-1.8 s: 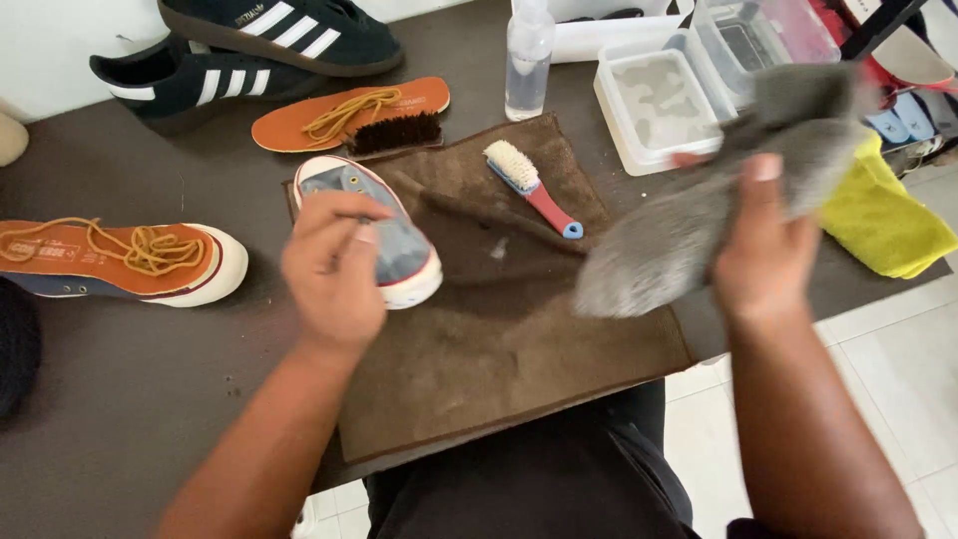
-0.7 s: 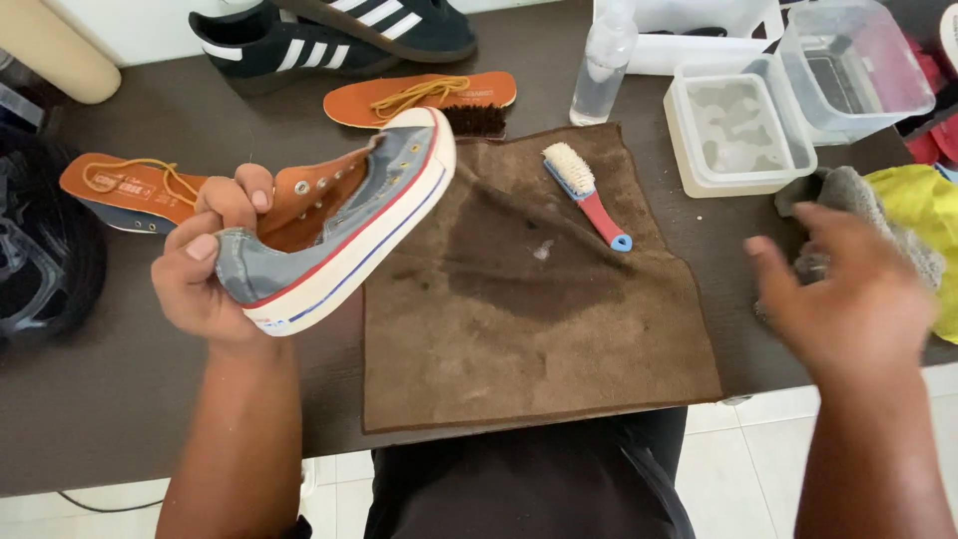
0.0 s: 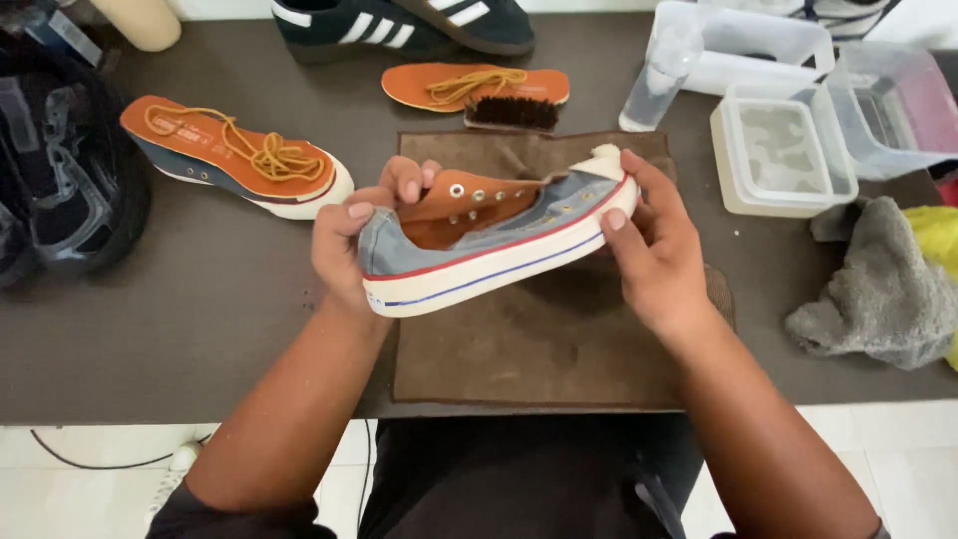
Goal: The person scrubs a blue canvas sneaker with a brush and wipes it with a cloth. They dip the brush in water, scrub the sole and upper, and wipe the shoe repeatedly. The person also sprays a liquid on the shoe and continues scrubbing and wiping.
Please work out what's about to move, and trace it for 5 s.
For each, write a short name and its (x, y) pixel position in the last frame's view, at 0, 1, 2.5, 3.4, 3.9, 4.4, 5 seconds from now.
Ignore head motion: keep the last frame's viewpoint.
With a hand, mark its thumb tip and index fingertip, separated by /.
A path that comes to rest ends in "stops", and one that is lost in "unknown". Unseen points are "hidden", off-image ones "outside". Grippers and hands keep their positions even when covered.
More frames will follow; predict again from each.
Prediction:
blue canvas sneaker: (494, 237) (511, 235) (502, 224) (485, 216) stops
clear plastic bottle: (660, 78) (660, 78) (692, 47) (693, 141) (682, 128) (678, 134) (658, 57)
left hand: (369, 216)/(374, 234) (449, 249)/(446, 252) (439, 237)/(408, 261) (419, 237)/(387, 256) stops
right hand: (617, 212)/(630, 157) (604, 177)/(614, 146) (665, 70)/(707, 27) (727, 164)/(707, 104) (715, 146)/(694, 89) (687, 160)/(697, 94) (639, 74)/(663, 66)

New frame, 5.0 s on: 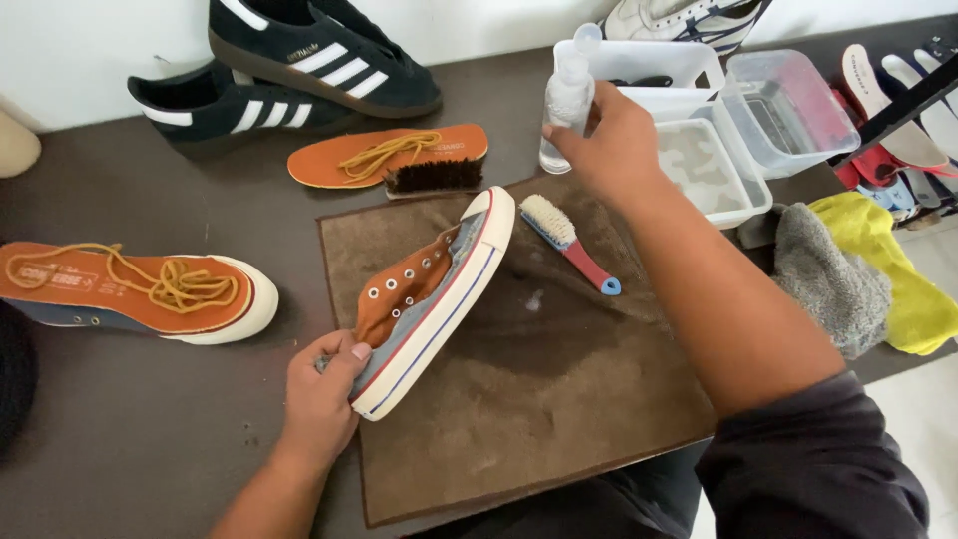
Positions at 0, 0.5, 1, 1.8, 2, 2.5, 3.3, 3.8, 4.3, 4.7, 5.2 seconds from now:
blue canvas sneaker: (431, 304) (435, 304) (435, 302) (426, 303) (426, 305) (427, 304) (426, 304) (444, 316) stops
blue and red scrub brush: (570, 246) (570, 246) (565, 238) (725, 155) (706, 158) (718, 149) (746, 143) (743, 166) (753, 164) (735, 168) (773, 148)
right hand: (552, 130)/(573, 118) (546, 131)/(564, 119) (574, 262)/(598, 258) (719, 181)/(742, 176) (708, 185)/(724, 177) (716, 171)/(737, 170) (736, 184)/(751, 183) (749, 190)/(767, 188) (755, 191)/(774, 193) (748, 187)/(751, 182) (773, 173)/(777, 170)

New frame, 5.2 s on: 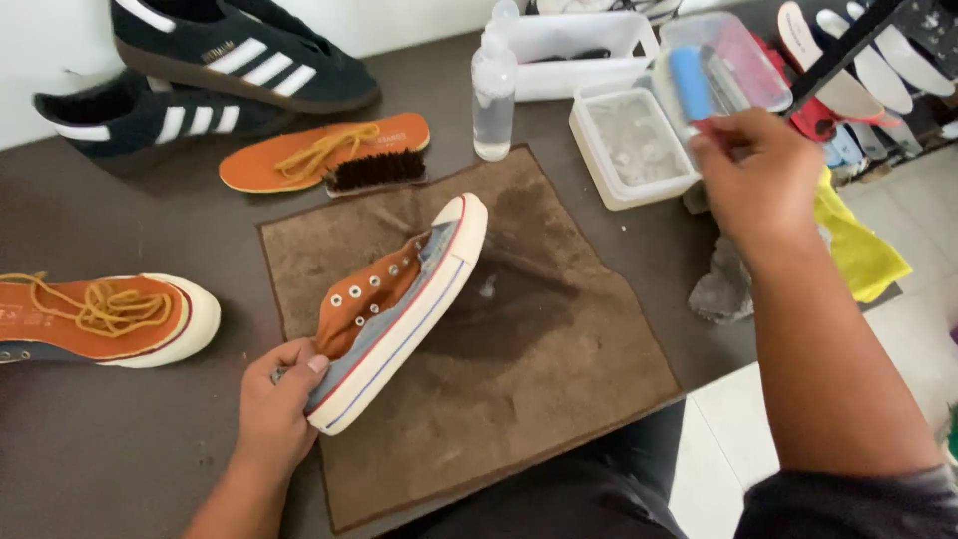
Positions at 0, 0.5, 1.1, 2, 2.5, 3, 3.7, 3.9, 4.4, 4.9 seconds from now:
blue canvas sneaker: (397, 314) (395, 309) (396, 319) (387, 315) (408, 296) (405, 293) (414, 287) (408, 293) (408, 294) (409, 302)
blue and red scrub brush: (698, 108) (682, 123) (426, 289) (372, 406) (450, 289) (377, 396) (390, 401) (451, 282) (438, 333) (493, 226)
left hand: (323, 356)/(297, 389) (321, 357)/(294, 391) (339, 354)/(305, 389) (347, 364)/(314, 398) (343, 365)/(342, 389) (347, 362)/(351, 384) (346, 358)/(353, 375) (349, 361)/(357, 376) (346, 356)/(347, 383) (351, 357)/(351, 387)
right hand: (701, 133)/(706, 130) (706, 129)/(710, 125) (465, 284)/(436, 268) (375, 348)/(419, 344) (446, 253)/(478, 269) (391, 322)/(422, 337) (395, 330)/(428, 344) (456, 242)/(482, 263) (450, 259)/(477, 280) (499, 193)/(515, 216)

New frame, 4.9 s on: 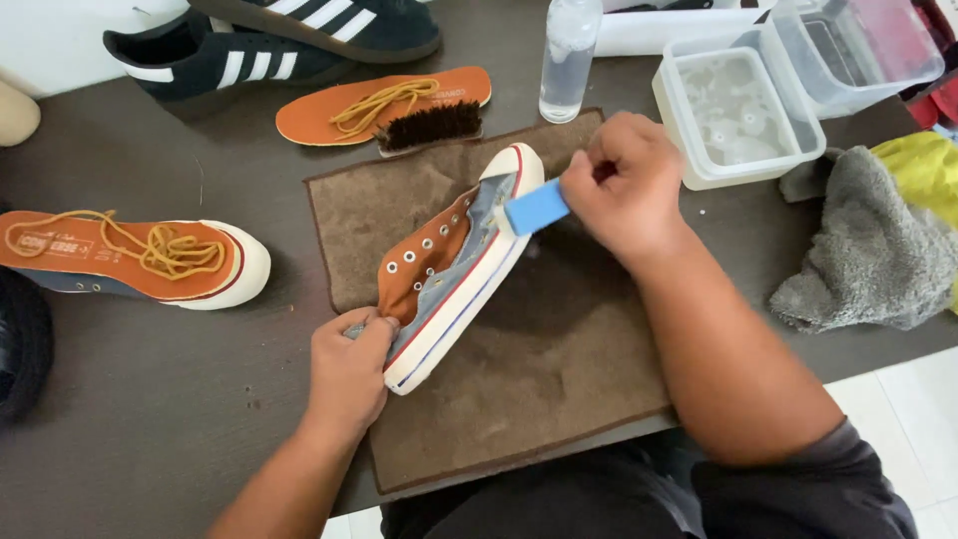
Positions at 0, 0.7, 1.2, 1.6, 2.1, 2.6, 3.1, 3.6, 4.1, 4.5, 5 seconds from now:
blue canvas sneaker: (457, 273) (456, 268) (455, 260) (448, 272) (462, 273) (473, 266) (483, 266) (479, 272) (479, 264) (481, 264) (472, 259)
blue and red scrub brush: (557, 199) (558, 186) (491, 288) (611, 174) (590, 216) (560, 205) (512, 304) (569, 208) (462, 367) (460, 379) (507, 283)
left hand: (393, 323)/(391, 354) (393, 320)/(390, 354) (389, 315)/(368, 350) (383, 323)/(351, 355) (396, 321)/(408, 338) (419, 326)/(421, 349) (416, 329)/(391, 362) (416, 330)/(417, 358) (409, 331)/(409, 353) (413, 333)/(421, 349) (412, 328)/(389, 362)
right hand: (568, 162)/(583, 190) (581, 156)/(596, 181) (524, 214)/(545, 241) (620, 160)/(632, 182) (602, 171)/(614, 189) (592, 167)/(605, 192) (547, 227)/(572, 249) (593, 173)/(606, 202) (503, 287)/(527, 304) (485, 310)/(516, 328) (522, 232)/(562, 261)

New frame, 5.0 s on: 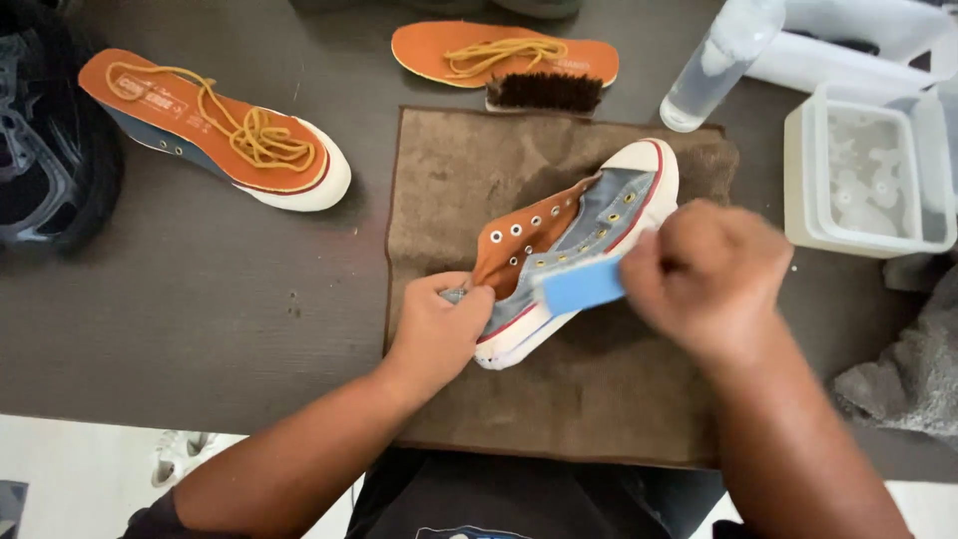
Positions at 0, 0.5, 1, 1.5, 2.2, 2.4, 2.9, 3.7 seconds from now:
blue and red scrub brush: (602, 280) (501, 370) (563, 321) (657, 238) (694, 210) (590, 297) (693, 205) (641, 246)
left hand: (481, 293)/(453, 319) (475, 294)/(479, 313) (476, 291)/(479, 314) (480, 290)/(480, 321) (480, 292)/(478, 323) (480, 287)/(477, 322) (481, 290)/(475, 324) (477, 282)/(443, 313)
right hand: (636, 234)/(671, 277) (556, 299)/(575, 322) (605, 261)/(626, 286) (695, 207)/(703, 238) (736, 185)/(734, 220) (650, 236)/(659, 269) (741, 189)/(736, 222) (685, 216)/(693, 258)

